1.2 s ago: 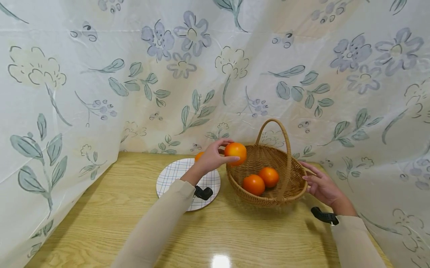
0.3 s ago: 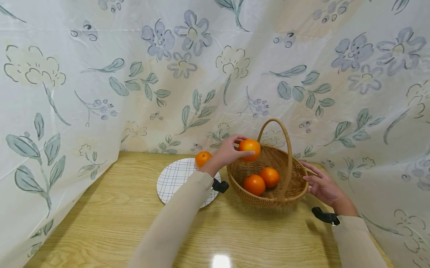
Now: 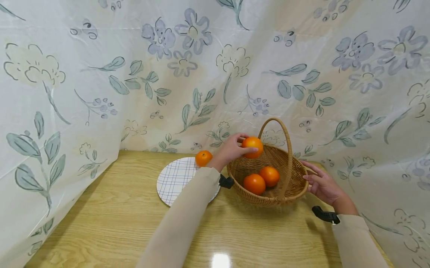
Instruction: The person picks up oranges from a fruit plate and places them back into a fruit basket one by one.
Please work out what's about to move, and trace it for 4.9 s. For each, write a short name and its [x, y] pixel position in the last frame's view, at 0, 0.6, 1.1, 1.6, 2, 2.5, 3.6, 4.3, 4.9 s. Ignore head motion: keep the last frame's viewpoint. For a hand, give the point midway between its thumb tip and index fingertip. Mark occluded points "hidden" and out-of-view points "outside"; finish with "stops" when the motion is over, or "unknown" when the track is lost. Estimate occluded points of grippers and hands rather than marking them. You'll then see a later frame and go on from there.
orange: [253, 147] [258, 152] [258, 157] [258, 162] [258, 168] [258, 172] stops
left hand: [255, 143] [261, 149] [262, 155] [261, 159] [260, 156] [255, 148] [225, 151] [205, 152] [204, 152]

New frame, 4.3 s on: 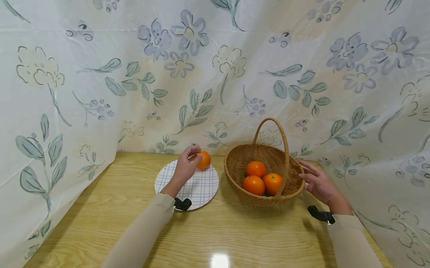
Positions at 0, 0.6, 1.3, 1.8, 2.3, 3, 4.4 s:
orange: [202, 160] [202, 160] [202, 159] [202, 159] [201, 161] [200, 161] [204, 174]
left hand: [203, 152] [202, 152] [204, 155] [204, 155] [204, 158] [203, 158] [208, 173]

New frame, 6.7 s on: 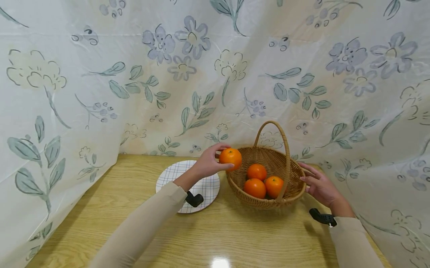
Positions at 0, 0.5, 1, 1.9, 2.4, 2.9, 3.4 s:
orange: [230, 159] [240, 157] [249, 153] [256, 150] [260, 153] [260, 156] [270, 160]
left hand: [234, 157] [245, 154] [252, 150] [259, 146] [264, 151] stops

